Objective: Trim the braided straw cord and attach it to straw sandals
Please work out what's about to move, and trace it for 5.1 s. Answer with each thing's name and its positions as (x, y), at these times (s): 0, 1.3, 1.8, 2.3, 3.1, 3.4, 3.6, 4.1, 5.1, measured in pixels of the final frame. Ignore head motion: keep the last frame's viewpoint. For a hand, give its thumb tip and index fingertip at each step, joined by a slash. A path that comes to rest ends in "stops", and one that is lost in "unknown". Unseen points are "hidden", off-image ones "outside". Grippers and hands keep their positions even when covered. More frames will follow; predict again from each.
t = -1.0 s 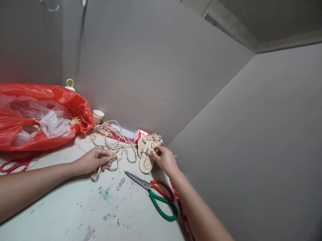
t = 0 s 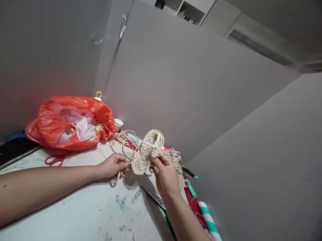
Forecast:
woven straw sandal: (148, 152) (129, 158) (129, 159) (131, 159) (179, 152) (178, 150) (178, 149) (181, 155) (186, 167)
braided straw cord: (117, 177) (115, 169) (114, 170) (116, 168) (125, 173) (126, 173) (126, 173) (125, 174) (123, 173)
left hand: (131, 165)/(128, 169) (124, 150)/(124, 153) (125, 150)/(125, 153) (124, 151)/(122, 151) (126, 156)/(124, 157) (127, 156)/(125, 158) (127, 157)/(125, 159) (127, 158)/(125, 160) (130, 164)/(128, 164)
right hand: (151, 156)/(153, 159) (132, 160)/(134, 164) (133, 161)/(134, 165) (136, 159)/(136, 165) (182, 154)/(183, 158) (177, 153)/(178, 156) (183, 148)/(181, 148) (177, 148)/(177, 148) (130, 157)/(129, 159)

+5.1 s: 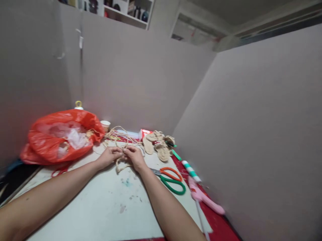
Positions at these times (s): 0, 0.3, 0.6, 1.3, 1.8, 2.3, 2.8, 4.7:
left hand: (124, 154)/(123, 155) (121, 153)/(121, 154) (121, 153)/(121, 154) (121, 150)/(120, 151) (122, 151)/(120, 152) (124, 150)/(121, 152) (124, 152)/(121, 153) (126, 148)/(124, 147)
right hand: (122, 150)/(123, 151) (124, 148)/(125, 150) (124, 148)/(125, 150) (120, 152)/(121, 155) (122, 150)/(122, 155) (124, 148)/(121, 149) (123, 148)/(122, 154) (124, 141)/(120, 143)

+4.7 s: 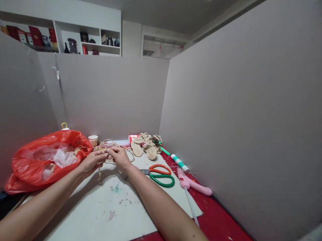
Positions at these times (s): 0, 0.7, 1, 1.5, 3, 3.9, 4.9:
braided straw cord: (100, 171) (96, 183) (96, 184) (95, 184) (103, 185) (98, 188) (103, 186)
pink hot glue gun: (190, 183) (190, 183) (185, 183) (206, 168) (145, 174) (141, 171) (141, 171)
left hand: (109, 155)/(109, 155) (102, 174)/(99, 174) (101, 176)/(103, 169) (102, 177)/(103, 171) (107, 182)/(107, 178) (107, 184)/(106, 180) (109, 182)/(109, 177)
right hand: (106, 149)/(104, 152) (160, 163)/(157, 161) (189, 193)/(187, 187) (196, 171)/(193, 168) (137, 177)/(139, 179) (131, 175)/(133, 181) (131, 176)/(134, 180)

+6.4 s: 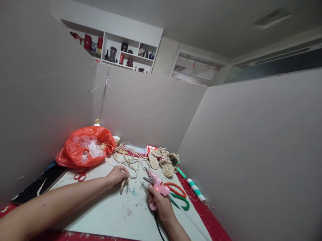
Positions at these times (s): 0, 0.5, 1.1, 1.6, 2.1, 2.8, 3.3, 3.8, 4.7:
braided straw cord: (125, 179) (128, 172) (132, 176) (134, 177) (137, 179) (141, 178) (146, 179) (139, 181) (135, 184)
pink hot glue gun: (157, 185) (159, 169) (148, 171) (147, 170) (151, 171) (158, 169) (164, 168) (159, 169) (150, 170)
left hand: (131, 176)/(128, 174) (136, 163)/(133, 165) (139, 167)/(138, 171) (138, 166)/(135, 175) (137, 168)/(136, 176) (141, 177)/(139, 180) (141, 193)/(140, 196) (142, 173)/(140, 170) (140, 175)/(139, 176)
right hand: (149, 184)/(151, 193) (149, 169)/(150, 174) (139, 171)/(141, 173) (139, 171)/(141, 174) (142, 171)/(144, 175) unknown

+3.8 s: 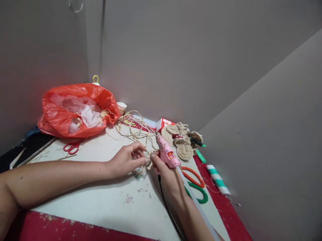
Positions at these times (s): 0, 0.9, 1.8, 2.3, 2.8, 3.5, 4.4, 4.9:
braided straw cord: (143, 167) (137, 169) (138, 158) (138, 156) (138, 156) (139, 157) (137, 157) (136, 155)
pink hot glue gun: (175, 153) (159, 154) (176, 150) (159, 157) (158, 156) (157, 156) (157, 156) (169, 151)
left hand: (148, 158)/(146, 152) (145, 159)/(144, 159) (136, 142)/(136, 142) (137, 138)/(137, 138) (137, 140)/(139, 139) (138, 141)/(139, 140) (137, 140)/(139, 139) (138, 138)/(138, 137)

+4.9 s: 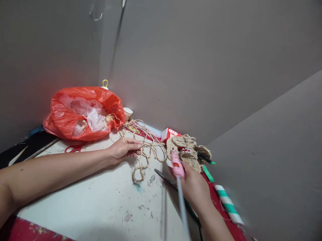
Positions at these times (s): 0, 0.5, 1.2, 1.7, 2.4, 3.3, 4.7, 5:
braided straw cord: (140, 165) (145, 175) (144, 180) (145, 182) (143, 186) (145, 183) (158, 181) (155, 168)
pink hot glue gun: (177, 165) (171, 169) stops
left hand: (143, 147)/(143, 146) (153, 166)/(154, 163) (152, 167)/(150, 170) (149, 169)/(150, 173) (151, 170)/(149, 173) (154, 168)/(152, 172) (157, 171)/(159, 172) (155, 161)/(154, 163)
right hand: (172, 169)/(175, 171) (170, 167)/(166, 174) (154, 173)/(154, 179) (149, 175)/(152, 181) (149, 174)/(148, 186) (147, 175)/(153, 191) (158, 170)/(153, 185) (158, 169)/(150, 176)

